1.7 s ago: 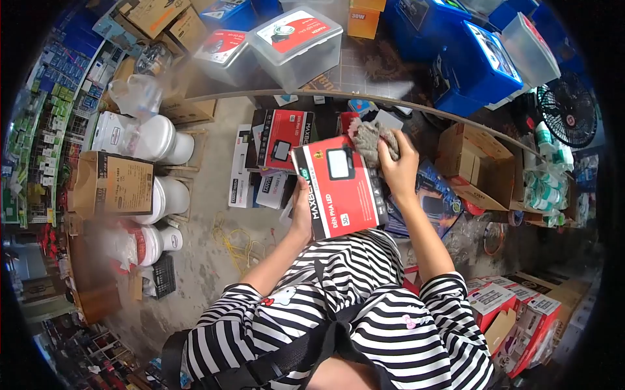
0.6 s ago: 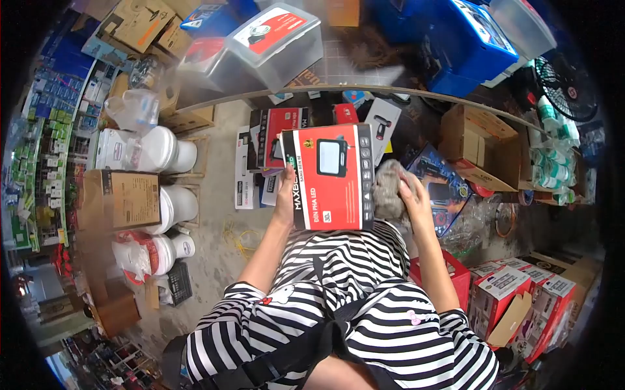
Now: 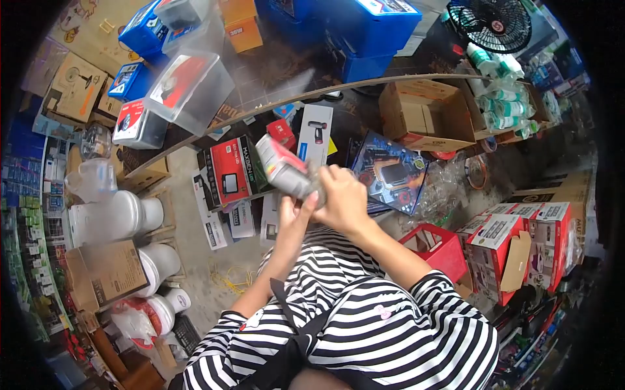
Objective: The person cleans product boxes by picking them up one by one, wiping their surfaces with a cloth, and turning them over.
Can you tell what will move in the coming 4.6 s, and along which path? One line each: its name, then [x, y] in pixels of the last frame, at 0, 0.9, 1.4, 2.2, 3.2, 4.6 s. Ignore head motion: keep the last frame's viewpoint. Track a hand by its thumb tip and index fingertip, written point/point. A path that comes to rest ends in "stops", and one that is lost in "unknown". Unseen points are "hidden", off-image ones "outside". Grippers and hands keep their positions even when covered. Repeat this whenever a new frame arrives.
red Maxben LED floodlight box: [286, 170] [293, 179] [287, 116] [268, 87] [273, 69] [272, 71]
red Maxben LED floodlight box: [237, 171] [237, 171] [237, 171] [237, 171] [237, 171] [222, 189]
gray cleaning cloth: [316, 182] [315, 200] [314, 188] [282, 157] [312, 121] [331, 206]
left hand: [313, 195]/[300, 180] [261, 182]/[268, 176] [232, 94]/[257, 95] [238, 187]/[246, 190] [191, 108]/[147, 111] [224, 214]/[223, 214]
right hand: [313, 203]/[321, 172] [316, 222]/[302, 190] [298, 171]/[299, 169] [295, 115]/[281, 130] [315, 81]/[305, 99] [346, 182]/[335, 185]

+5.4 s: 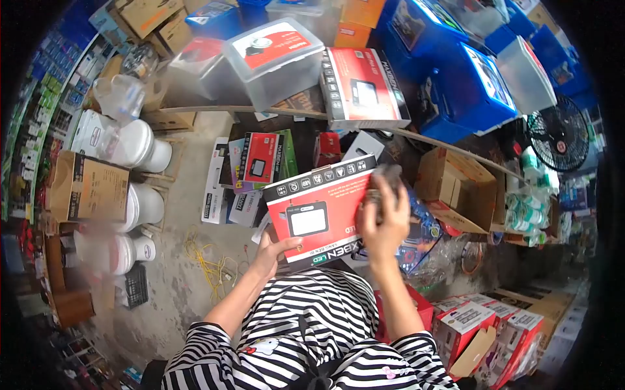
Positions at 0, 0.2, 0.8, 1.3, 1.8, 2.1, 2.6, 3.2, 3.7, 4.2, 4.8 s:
red Maxben LED floodlight box: [320, 212] [352, 211] [343, 196] [334, 185] [354, 181] [333, 202] [322, 230] [326, 244] [335, 211] [343, 251] [371, 222]
gray cleaning cloth: [383, 190] [317, 207] [326, 208] [334, 237] [361, 208] [399, 192] [391, 219] [393, 184] [350, 250] [384, 215] [368, 227]
left hand: [300, 239]/[296, 223] [298, 223]/[307, 212] [292, 220]/[293, 207] [294, 219]/[300, 214] [311, 228]/[327, 219] [311, 233]/[326, 226] [288, 243]/[301, 239] [309, 226]/[322, 240] [302, 224]/[321, 240] [320, 215]/[324, 212] [338, 207]/[313, 170]
right hand: [374, 202]/[383, 179] [291, 240]/[282, 220] [305, 237]/[296, 219] [310, 263]/[300, 243] [337, 250]/[335, 234] [376, 226]/[385, 202] [393, 245]/[393, 221] [398, 197]/[397, 175] [344, 296]/[339, 275] [412, 211]/[378, 208] [413, 249]/[407, 232]

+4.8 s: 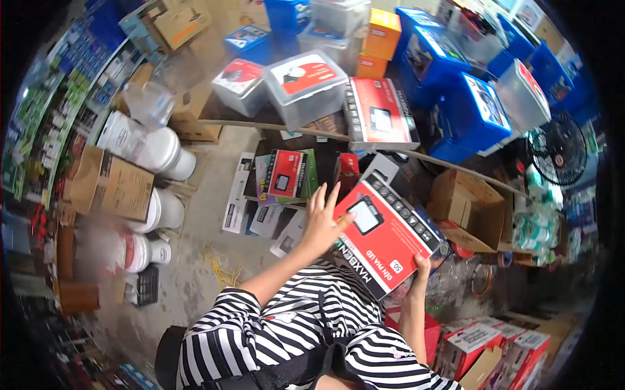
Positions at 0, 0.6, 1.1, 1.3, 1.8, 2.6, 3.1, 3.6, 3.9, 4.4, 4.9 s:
red Maxben LED floodlight box: [384, 234] [354, 226] [328, 234] [326, 232] [331, 239] [386, 146] [396, 131] [389, 129] [375, 120] stops
gray cleaning cloth: [380, 234] [361, 244] [328, 260] [321, 271] [340, 244] [350, 245] [364, 216] [365, 212] [330, 184] [324, 220] [341, 277]
left hand: [355, 216]/[335, 184] [330, 243]/[342, 232] [294, 253]/[307, 247] [294, 248]/[304, 244] [298, 252]/[310, 245] [349, 155]/[362, 152] [354, 136]/[356, 156] [349, 141]/[343, 155] [301, 147]/[313, 165] [269, 197]/[274, 201] [282, 186]/[285, 187]
right hand: [420, 255]/[415, 242] [354, 271]/[342, 252] [312, 278]/[301, 264] [316, 286]/[302, 277] [339, 259]/[336, 240] [375, 227]/[374, 216] [396, 178]/[383, 192] [395, 169]/[379, 187] [357, 149]/[345, 164] [346, 192]/[338, 197] [360, 267]/[349, 266]

